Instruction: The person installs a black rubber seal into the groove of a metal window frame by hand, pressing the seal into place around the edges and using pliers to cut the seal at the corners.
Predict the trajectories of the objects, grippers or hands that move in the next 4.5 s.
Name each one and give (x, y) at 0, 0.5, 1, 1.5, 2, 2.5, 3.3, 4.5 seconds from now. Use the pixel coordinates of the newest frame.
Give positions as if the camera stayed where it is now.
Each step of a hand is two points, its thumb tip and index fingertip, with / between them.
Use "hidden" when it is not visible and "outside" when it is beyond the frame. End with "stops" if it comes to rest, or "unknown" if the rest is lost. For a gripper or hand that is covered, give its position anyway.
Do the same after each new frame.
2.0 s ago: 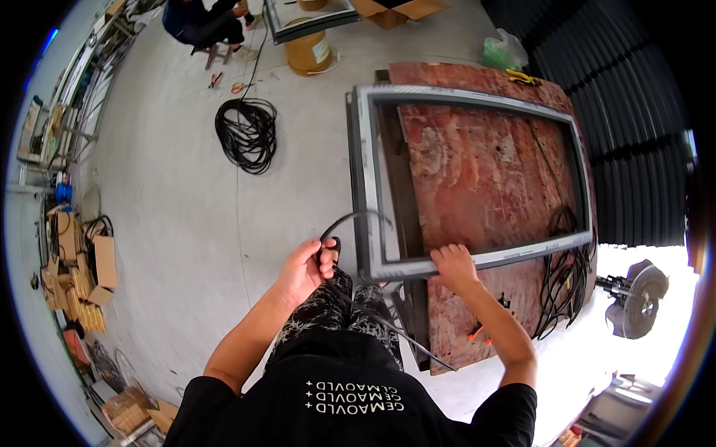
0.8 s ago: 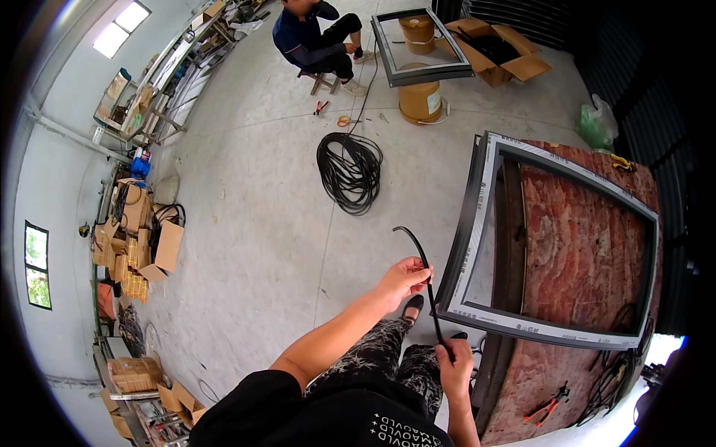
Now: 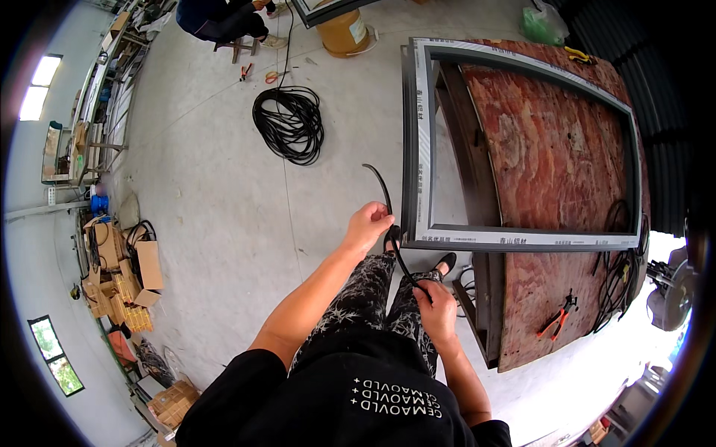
left hand: (392, 218)/(388, 216) (403, 230)/(398, 224) (401, 232)/(395, 227) (404, 232)/(399, 232) (400, 231)/(403, 237) (402, 178)/(398, 173) (406, 159)/(401, 161) (407, 180)/(409, 187)
right hand: (419, 291)/(422, 286) (421, 295)/(424, 291) (420, 295)/(424, 290) (422, 292)/(426, 287) (440, 283)/(443, 278) (440, 282)/(443, 278) (432, 288)/(436, 284) (443, 276)/(447, 273)

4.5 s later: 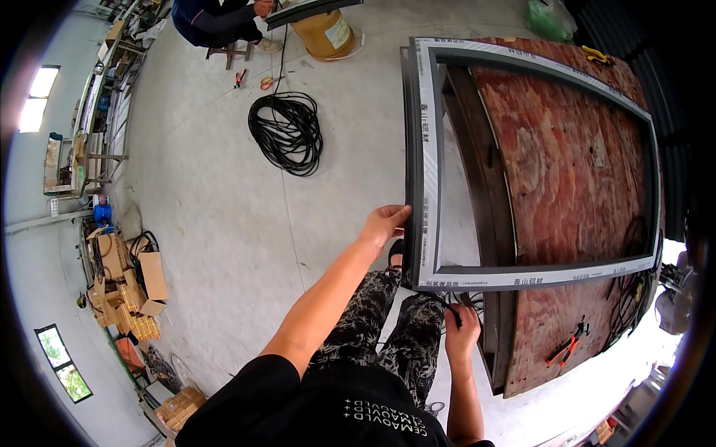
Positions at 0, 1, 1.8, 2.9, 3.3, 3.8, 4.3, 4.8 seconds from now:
black rubber seal strip: (412, 288) (416, 287) (410, 291) (421, 281) (422, 281) (424, 288) (428, 282) (437, 280)
left hand: (409, 206)/(412, 213) (406, 233)/(407, 237) (401, 241)/(405, 244) (405, 237)/(410, 244) (405, 245)/(410, 248) (397, 276)/(407, 273) (406, 274)/(409, 272) (421, 277)/(424, 275)
right hand: (448, 312)/(452, 308) (451, 307)/(454, 302) (439, 322)/(443, 319) (457, 290)/(454, 280) (458, 291)/(455, 283) (453, 298)/(451, 298) (457, 287)/(458, 280) (455, 287)/(456, 279)

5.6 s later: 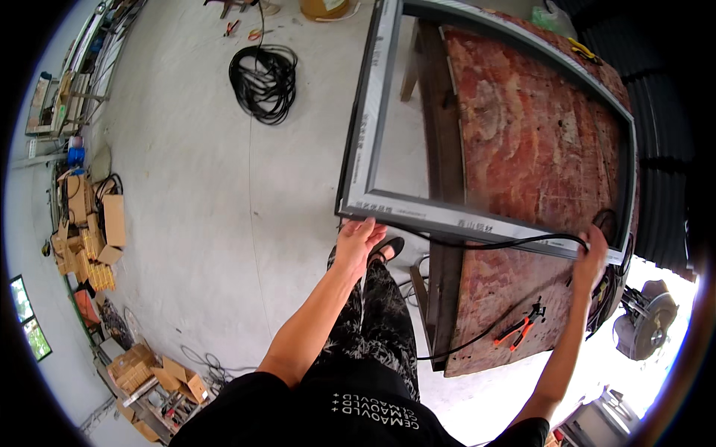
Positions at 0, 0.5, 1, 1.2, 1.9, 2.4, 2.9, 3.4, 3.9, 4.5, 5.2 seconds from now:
grey metal window frame: (498, 129) (497, 153) (508, 205) (507, 200) (522, 191) (522, 193) (523, 197) (523, 201) (513, 201) (508, 200) (525, 224)
black rubber seal strip: (481, 246) (420, 261) (401, 266) (416, 229) (444, 234) (439, 234) (442, 234) (443, 241) (443, 236) (433, 232) (449, 271)
left hand: (371, 218)/(370, 222) (317, 194)/(317, 195) (345, 120)/(347, 126) (374, 90)/(376, 96) (407, 93)/(409, 102) (416, 110)/(416, 115) (425, 134)/(422, 140) (434, 168)/(433, 174) (425, 162)/(428, 166) (413, 110)/(413, 115) (430, 165)/(436, 169)
right hand: (586, 239)/(592, 228) (522, 276)/(528, 269) (476, 329)/(472, 336) (471, 305)/(473, 306) (479, 365)/(489, 357) (484, 363)/(482, 363) (486, 362)/(482, 362) (486, 361)/(481, 362) (486, 363)/(481, 363) (487, 363)/(481, 363) (454, 379)/(469, 375)

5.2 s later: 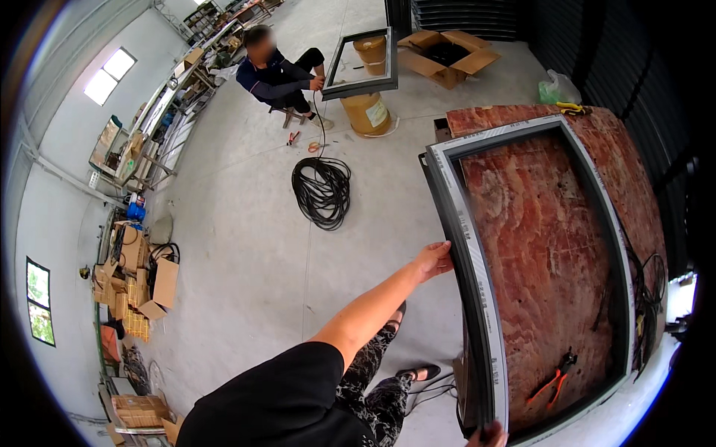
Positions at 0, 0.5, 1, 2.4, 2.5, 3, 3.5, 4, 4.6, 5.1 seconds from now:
grey metal window frame: (535, 274) (542, 282) (543, 277) (540, 276) (540, 275) (537, 271) (536, 267) (535, 289) stops
black rubber seal strip: (470, 324) (454, 346) (473, 335) (476, 345) (476, 343) (472, 328) (473, 333) (468, 354) (467, 369) (462, 377)
left hand: (450, 243)/(456, 247) (446, 241)/(451, 244) (453, 251)/(453, 256) (466, 308)/(462, 312) (456, 269)/(453, 272) (452, 218)/(448, 227) (465, 267)/(461, 275) (466, 289)/(462, 296) (465, 324)/(462, 328) (464, 363)/(462, 363)
right hand: (481, 428)/(496, 421) outside outside (503, 436)/(514, 427) (502, 437)/(513, 429) (505, 424)/(506, 429) (488, 417)/(497, 415) outside (458, 443)/(464, 442) (457, 438)/(463, 437)

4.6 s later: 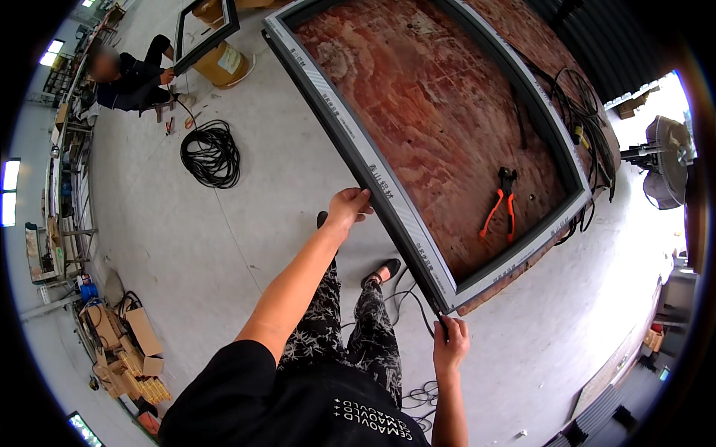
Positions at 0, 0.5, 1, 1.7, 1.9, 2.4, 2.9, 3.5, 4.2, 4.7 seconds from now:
grey metal window frame: (442, 129) (442, 129) (442, 129) (442, 129) (442, 129) (442, 129) (442, 129) (437, 131) (497, 168) (479, 136)
black rubber seal strip: (398, 240) (399, 251) (398, 256) (416, 287) (415, 286) (421, 300) (420, 296) (408, 271) (418, 311) (319, 234)
left hand: (370, 195)/(371, 201) (393, 236)/(393, 238) (386, 225)/(382, 228) (409, 264)/(409, 270) (408, 265)/(408, 270) (424, 296)/(422, 294) (406, 273)/(404, 270) (379, 229)/(402, 238) (408, 240)/(419, 254) (315, 201)/(306, 210)
right hand: (439, 324)/(445, 320) (437, 320)/(442, 316) (439, 320)/(446, 320) (436, 325)/(443, 325) (433, 323)/(440, 324) (432, 322)/(440, 324) (434, 322)/(441, 323) (507, 249)/(518, 248) (547, 297)/(553, 312) (431, 229)/(439, 246)

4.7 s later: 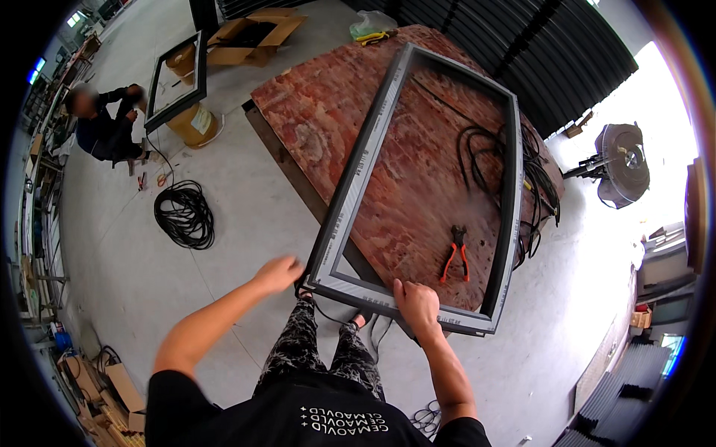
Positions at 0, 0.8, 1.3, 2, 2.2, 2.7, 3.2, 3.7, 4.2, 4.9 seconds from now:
grey metal window frame: (431, 196) (430, 198) (438, 204) (433, 202) (433, 207) (427, 196) (424, 203) (432, 198) (426, 197) (418, 205)
left hand: (301, 269)/(291, 275) outside outside (252, 442)/outside (243, 404)/(234, 398) outside outside outside outside (296, 283)/(300, 285)
right hand: (397, 283)/(405, 295) (401, 278)/(408, 289) (401, 275)/(408, 284) (398, 276)/(406, 286) (398, 279)/(405, 288) (400, 280)/(407, 289) (406, 280)/(412, 290) (408, 277)/(415, 286) (403, 273)/(409, 277) (458, 242)/(466, 240)

